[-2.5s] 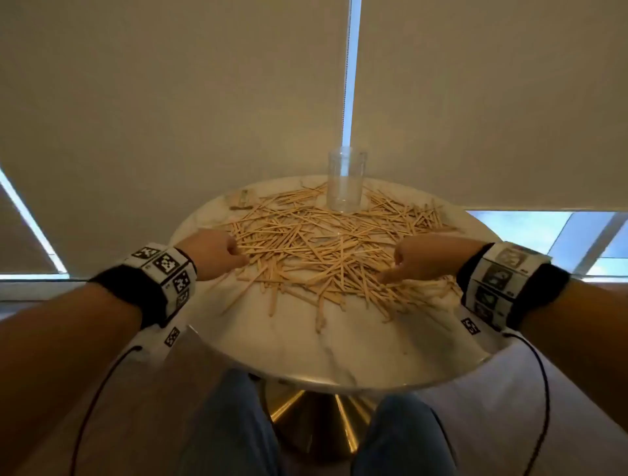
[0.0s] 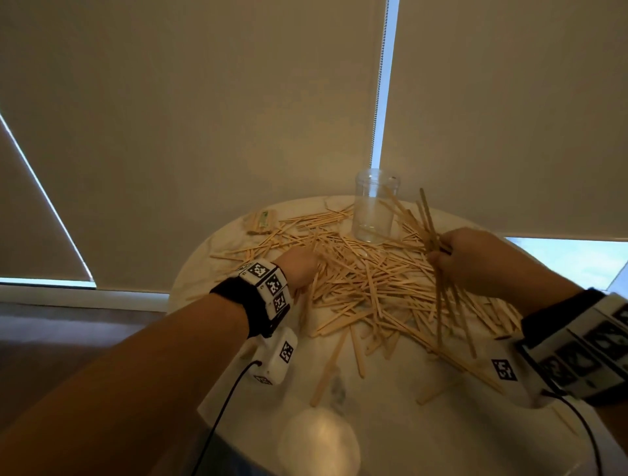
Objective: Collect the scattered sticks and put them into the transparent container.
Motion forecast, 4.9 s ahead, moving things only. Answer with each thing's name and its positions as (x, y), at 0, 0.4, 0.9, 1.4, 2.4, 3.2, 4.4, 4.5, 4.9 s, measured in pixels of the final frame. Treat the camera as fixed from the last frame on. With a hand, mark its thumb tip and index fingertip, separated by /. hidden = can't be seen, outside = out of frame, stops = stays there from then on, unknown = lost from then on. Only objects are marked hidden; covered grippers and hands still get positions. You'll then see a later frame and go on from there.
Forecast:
bundle of wooden sticks: (436, 257) (381, 240) (337, 215) (349, 201) (322, 171) (409, 203) (358, 175) (364, 191) (370, 195)
left hand: (312, 261)/(310, 271) (330, 226)/(333, 236) (342, 193)/(348, 201) (356, 185)/(367, 189) (326, 148)/(333, 160) (414, 212)/(414, 223) (370, 158)/(371, 162) (334, 140)/(334, 145) (355, 147)/(374, 175)
right hand: (426, 252)/(434, 262) (372, 230)/(377, 247) (338, 215)/(336, 220) (379, 174)/(374, 147) (347, 229)/(344, 238) (422, 135)/(418, 134) (361, 191)/(357, 206) (367, 204)/(370, 217) (372, 204)/(383, 218)

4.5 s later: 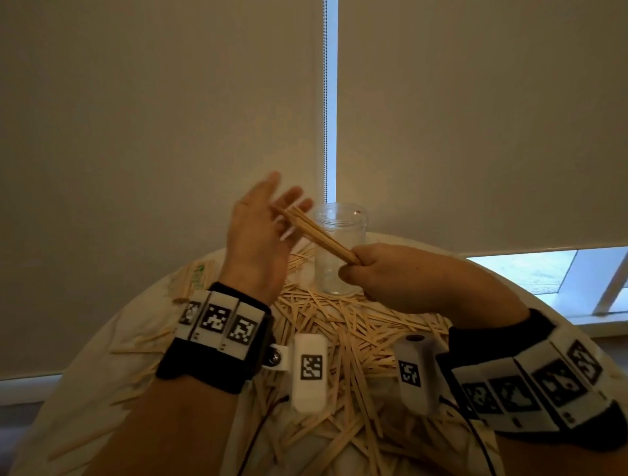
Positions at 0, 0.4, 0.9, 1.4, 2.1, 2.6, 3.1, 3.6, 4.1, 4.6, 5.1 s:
bundle of wooden sticks: (327, 241) (336, 246) (336, 245) (338, 232) (343, 212) (342, 261) stops
bundle of wooden sticks: hidden hidden hidden hidden hidden hidden hidden hidden (346, 339) (378, 286) (327, 321)
left hand: (277, 177)/(279, 182) (309, 186)/(339, 221) (318, 210)/(321, 243) (287, 201)/(299, 213) (358, 243)/(314, 207) (357, 245)/(306, 209) (251, 327)/(210, 316) (268, 393)/(230, 372) (260, 378)/(240, 387) (253, 324)/(252, 330) (300, 274)/(331, 320)
right hand: (335, 265)/(341, 283) (342, 263)/(358, 280) (328, 241)/(352, 256) (364, 215)/(387, 255) (343, 196)/(358, 197) (339, 197)/(342, 196) (333, 394)/(392, 373) (344, 394)/(363, 339) (363, 348)/(376, 357) (362, 300)/(376, 315) (310, 329)/(317, 348)

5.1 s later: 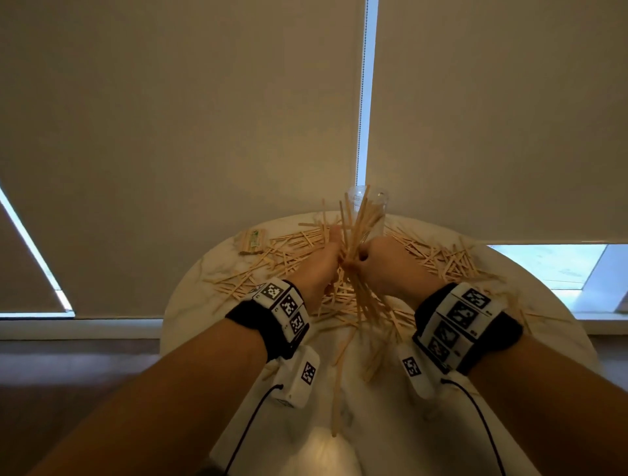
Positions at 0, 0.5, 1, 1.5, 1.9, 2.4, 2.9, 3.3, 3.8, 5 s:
bundle of wooden sticks: (353, 255) (326, 257) (332, 244) (350, 250) (341, 244) (324, 247) (277, 235) (332, 242) (305, 241) (328, 237)
left hand: (338, 224)/(355, 256) (323, 236)/(339, 260) (336, 230)/(343, 243) (365, 246)/(369, 254) (341, 227)/(354, 237) (318, 226)/(327, 230) (264, 213)/(276, 217) (331, 216)/(337, 242) (300, 217)/(316, 235) (327, 225)/(351, 235)
right hand: (342, 260)/(345, 272) (344, 270)/(338, 268) (342, 254)/(336, 259) (331, 216)/(324, 216) (364, 219)/(370, 217) (360, 287)/(344, 280) (383, 288)/(376, 297) (356, 261)/(350, 273) (368, 250)/(368, 259) (333, 271)/(333, 269)

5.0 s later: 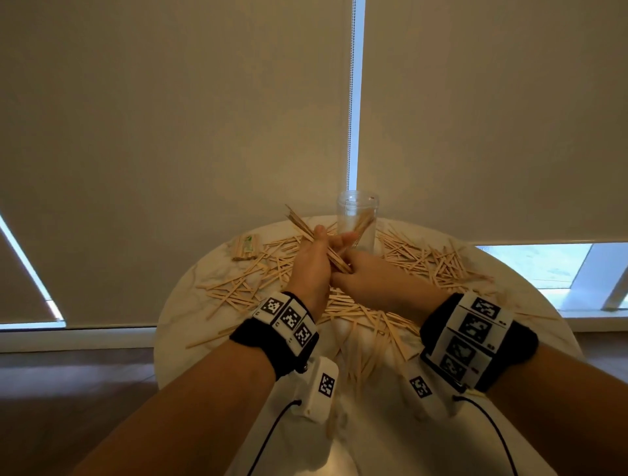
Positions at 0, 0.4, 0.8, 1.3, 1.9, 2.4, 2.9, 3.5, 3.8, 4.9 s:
bundle of wooden sticks: (320, 241) (320, 247) (331, 265) (341, 274) (336, 252) (359, 191) (353, 217) (355, 228) stops
left hand: (319, 229)/(343, 239) (295, 201)/(296, 213) (319, 223)/(301, 221) (344, 252)/(338, 266) (336, 236)/(338, 246) (368, 214)/(327, 195) (364, 220)/(336, 207) (308, 292)/(274, 281) (324, 299)/(298, 279) (311, 310)/(299, 302)
right hand: (325, 274)/(325, 273) (332, 266)/(340, 276) (340, 281)/(352, 286) (350, 285)/(353, 272) (338, 240)/(362, 262) (362, 180)/(381, 184) (347, 197)/(352, 198) (362, 301)/(406, 308) (347, 310)/(369, 306) (377, 301)/(383, 302)

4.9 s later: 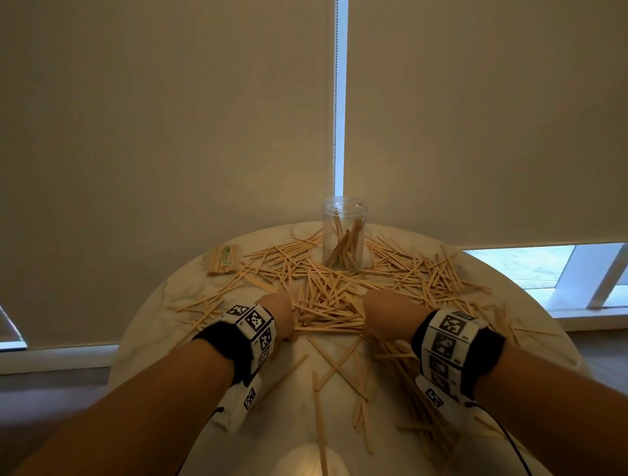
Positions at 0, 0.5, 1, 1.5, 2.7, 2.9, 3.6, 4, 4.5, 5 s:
bundle of wooden sticks: (329, 312) (333, 288) (343, 259) (296, 267) (284, 270) (290, 269) (312, 281) (301, 272) (290, 261) (322, 268)
left hand: (293, 335)/(280, 326) (286, 305)/(280, 308) (326, 239)/(323, 279) (308, 253)/(315, 273) (283, 244)/(302, 271) (290, 237)/(303, 260) (321, 263)/(328, 272) (302, 235)/(322, 246) (287, 220)/(299, 236) (344, 263)/(333, 285)
right hand: (368, 323)/(374, 324) (381, 298)/(387, 307) (343, 271)/(345, 282) (311, 306)/(310, 296) (321, 275)/(324, 270) (319, 266)/(324, 264) (289, 248)/(279, 250) (326, 218)/(328, 203) (312, 350)/(317, 343) (354, 162)/(352, 162)

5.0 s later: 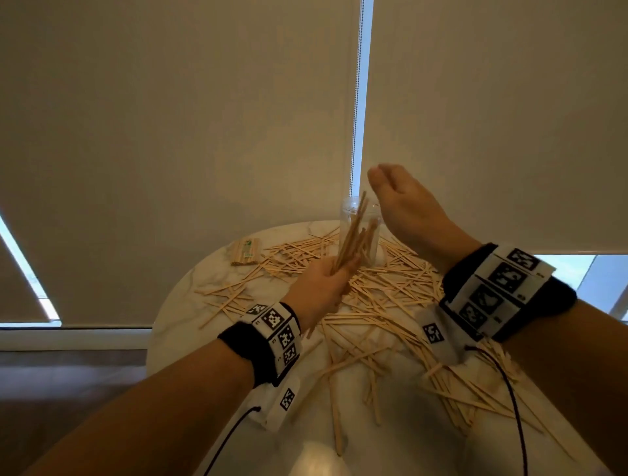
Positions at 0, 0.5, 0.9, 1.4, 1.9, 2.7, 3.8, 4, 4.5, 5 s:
bundle of wooden sticks: (341, 257) (318, 262) (332, 250) (350, 284) (345, 263) (359, 222) (361, 245) stops
loose bunch of wooden sticks: hidden hidden hidden hidden hidden hidden (463, 356) (441, 354) (406, 367) (394, 344)
left hand: (361, 255)/(350, 274) (311, 227)/(317, 238) (340, 231)/(350, 240) (350, 265)/(348, 291) (342, 248)/(341, 268) (365, 225)/(344, 205) (265, 325)/(238, 316) (276, 343)/(249, 332) (338, 380)/(290, 339) (316, 343)/(307, 333)
right hand: (374, 164)/(373, 165) (336, 280)/(343, 266) (338, 272)/(342, 286) (357, 299)/(372, 302) (347, 242)/(375, 273) (360, 208)/(371, 207) (471, 325)/(514, 338) (432, 335)/(458, 341) (375, 353)/(415, 354) (394, 353)/(403, 349)

